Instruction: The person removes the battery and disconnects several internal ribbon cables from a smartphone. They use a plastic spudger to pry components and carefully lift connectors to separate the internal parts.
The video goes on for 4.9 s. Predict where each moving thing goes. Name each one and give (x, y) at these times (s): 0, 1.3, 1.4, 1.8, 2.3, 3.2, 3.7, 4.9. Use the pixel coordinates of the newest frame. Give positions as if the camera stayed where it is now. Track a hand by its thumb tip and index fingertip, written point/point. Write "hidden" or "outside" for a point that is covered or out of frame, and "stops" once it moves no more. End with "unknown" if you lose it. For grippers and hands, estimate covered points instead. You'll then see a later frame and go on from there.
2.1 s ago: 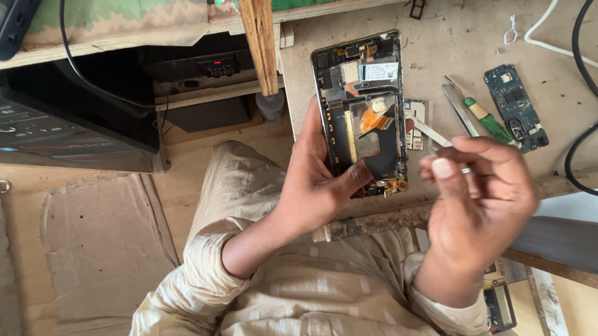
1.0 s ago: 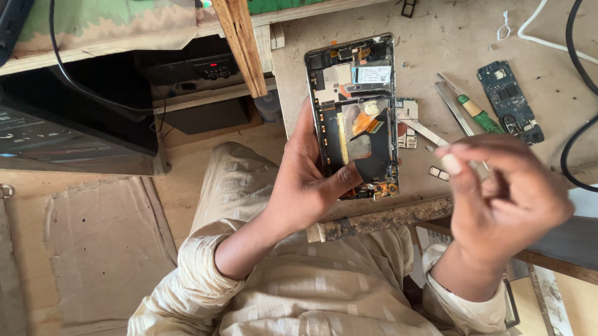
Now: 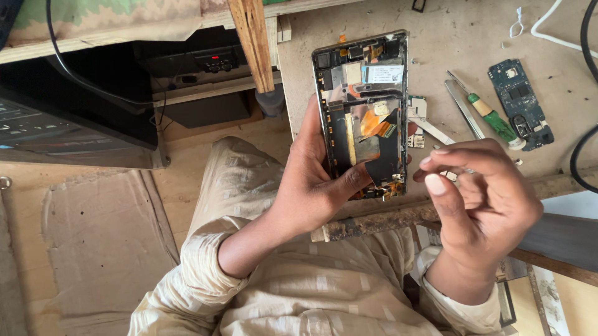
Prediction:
opened smartphone chassis: (363, 117) (371, 126) (371, 128) (374, 125) (373, 125) (385, 140) (383, 136) (392, 132)
orange ribbon cable assembly: (384, 143) (389, 160) (387, 162) (390, 157) (391, 152) (390, 168) (393, 161) (400, 158)
left hand: (374, 167)/(355, 91) (379, 173)/(370, 112) (375, 176)/(371, 111) (375, 176)/(370, 103) (377, 177)/(366, 108) (357, 191)/(375, 103) (373, 189)/(366, 101) (376, 187)/(378, 132)
right hand: (428, 173)/(442, 153) (419, 180)/(428, 164) (416, 188)/(427, 171) (418, 184)/(428, 166) (422, 175)/(428, 158) (418, 180)/(432, 163) (424, 168)/(434, 156) (404, 161)/(414, 137)

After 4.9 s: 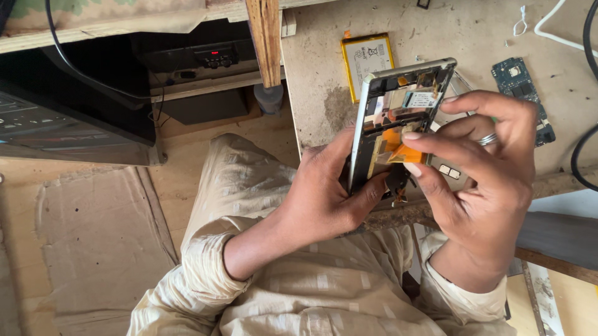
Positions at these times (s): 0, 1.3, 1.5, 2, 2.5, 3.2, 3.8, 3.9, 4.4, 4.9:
opened smartphone chassis: (397, 129) (408, 139) (410, 137) (412, 139) (403, 135) (403, 132) (399, 130) (399, 129) (397, 131) (392, 129)
orange ribbon cable assembly: (406, 155) (415, 167) (419, 166) (423, 169) (416, 168) (399, 184) (403, 176) (403, 177) (404, 177) (427, 173)
left hand: (380, 183)/(383, 128) (379, 187)/(390, 122) (384, 188)/(394, 122) (386, 190)/(397, 124) (386, 185)/(391, 122) (381, 179)/(387, 113) (389, 178)/(393, 111) (387, 179)/(392, 111) (388, 178)/(393, 112) (389, 174)/(390, 124)
right hand: (410, 158)/(420, 134) (443, 149)/(417, 142) (452, 157)/(423, 144) (466, 168)/(427, 145) (422, 171)/(406, 162) (427, 179)/(406, 162) (440, 160)/(403, 156) (443, 161)/(401, 158) (446, 163)/(406, 155) (461, 157)/(427, 163)

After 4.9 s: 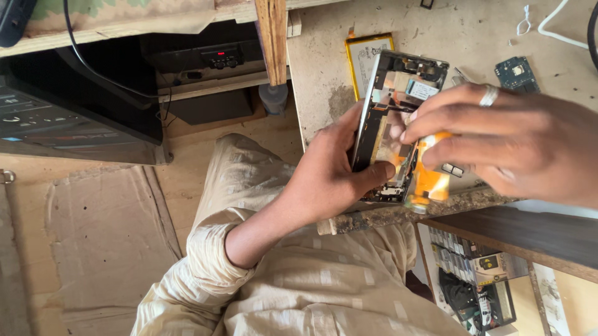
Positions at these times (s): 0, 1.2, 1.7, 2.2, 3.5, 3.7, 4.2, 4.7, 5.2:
opened smartphone chassis: (395, 127) (408, 113) (404, 118) (403, 119) (417, 127) (415, 125) (415, 128) (410, 123) (407, 122)
orange ribbon cable assembly: (430, 170) (444, 139) (441, 142) (437, 140) (429, 158) (424, 158) (424, 159) (427, 156) (431, 150)
left hand: (392, 171)/(393, 122) (402, 167)/(394, 107) (393, 170)/(382, 100) (391, 172)/(379, 95) (390, 181)/(391, 107) (388, 180)/(389, 105) (386, 181)/(393, 107) (383, 179)/(384, 101) (386, 173)/(381, 103)
right hand: (464, 155)/(429, 160) (444, 133)/(501, 91) (440, 139)/(498, 108) (437, 134)/(485, 104) (436, 124)/(450, 124) (434, 123)/(449, 119) (431, 133)/(446, 124) (433, 131)/(443, 124) (422, 141)/(437, 130)

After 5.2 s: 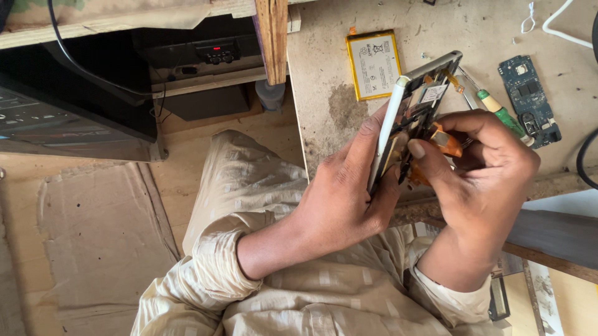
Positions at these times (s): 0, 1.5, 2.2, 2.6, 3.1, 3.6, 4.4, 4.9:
opened smartphone chassis: (409, 123) (400, 118) (404, 118) (387, 115) (377, 116) (370, 118) stops
orange ribbon cable assembly: (434, 151) (453, 154) (459, 152) (468, 149) (476, 136) (454, 120) (428, 127) (429, 110)
left hand: (387, 175)/(383, 103) (387, 169)/(376, 98) (390, 172)/(372, 99) (383, 163)/(372, 106) (388, 158)/(371, 96) (383, 160)/(366, 101) (384, 158)/(368, 93) (385, 156)/(369, 93)
right hand: (424, 142)/(439, 132) (420, 150)/(442, 135) (428, 149)/(448, 141) (452, 158)/(457, 152) (505, 130)/(481, 125) (457, 125)/(459, 115) (429, 140)/(439, 136) (434, 133)/(455, 99)

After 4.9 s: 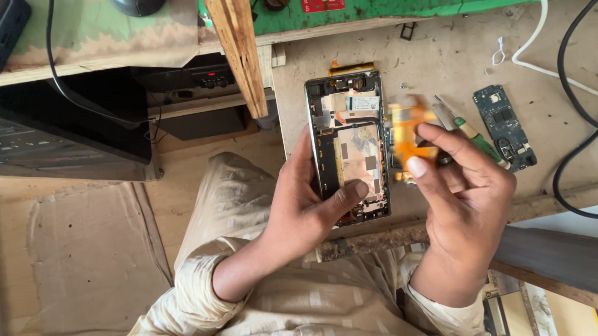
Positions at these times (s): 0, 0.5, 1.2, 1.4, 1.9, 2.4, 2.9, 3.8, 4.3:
opened smartphone chassis: (349, 147) (348, 147) (343, 149) (344, 149) (345, 152) (343, 151) (339, 145) (324, 144) (333, 146)
orange ribbon cable assembly: (407, 138) (402, 146) (401, 151) (403, 153) (404, 155) (402, 154) (413, 142) (399, 138) (403, 142)
left hand: (367, 183)/(350, 123) (364, 183)/(348, 124) (360, 190)/(343, 128) (359, 189)/(344, 128) (360, 191)/(343, 125) (361, 190)/(343, 128) (358, 185)/(336, 124) (343, 179)/(317, 109) (343, 175)/(330, 118)
right hand: (413, 160)/(431, 128) (427, 164)/(430, 157) (425, 172)/(434, 166) (428, 171)/(436, 165) (429, 173)/(437, 166) (430, 172)/(436, 161) (443, 163)/(456, 151) (421, 159)/(434, 148) (431, 168)/(447, 151)

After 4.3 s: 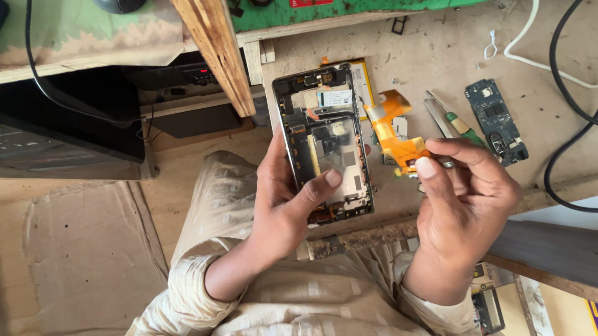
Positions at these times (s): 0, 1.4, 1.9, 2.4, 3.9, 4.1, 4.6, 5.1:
orange ribbon cable assembly: (394, 138) (384, 187) (379, 176) (383, 175) (396, 169) (411, 161) (437, 154) (418, 130)
left hand: (334, 173)/(320, 116) (357, 187)/(334, 120) (348, 167)/(326, 106) (347, 171)/(327, 109) (347, 175)/(326, 119) (344, 175)/(323, 116) (339, 174)/(315, 110) (329, 172)/(300, 107)
right hand: (422, 164)/(438, 147) (420, 174)/(424, 166) (398, 196)/(421, 135) (402, 191)/(421, 151) (424, 181)/(441, 147) (441, 175)/(462, 140) (455, 170)/(489, 142) (426, 145)/(471, 113)

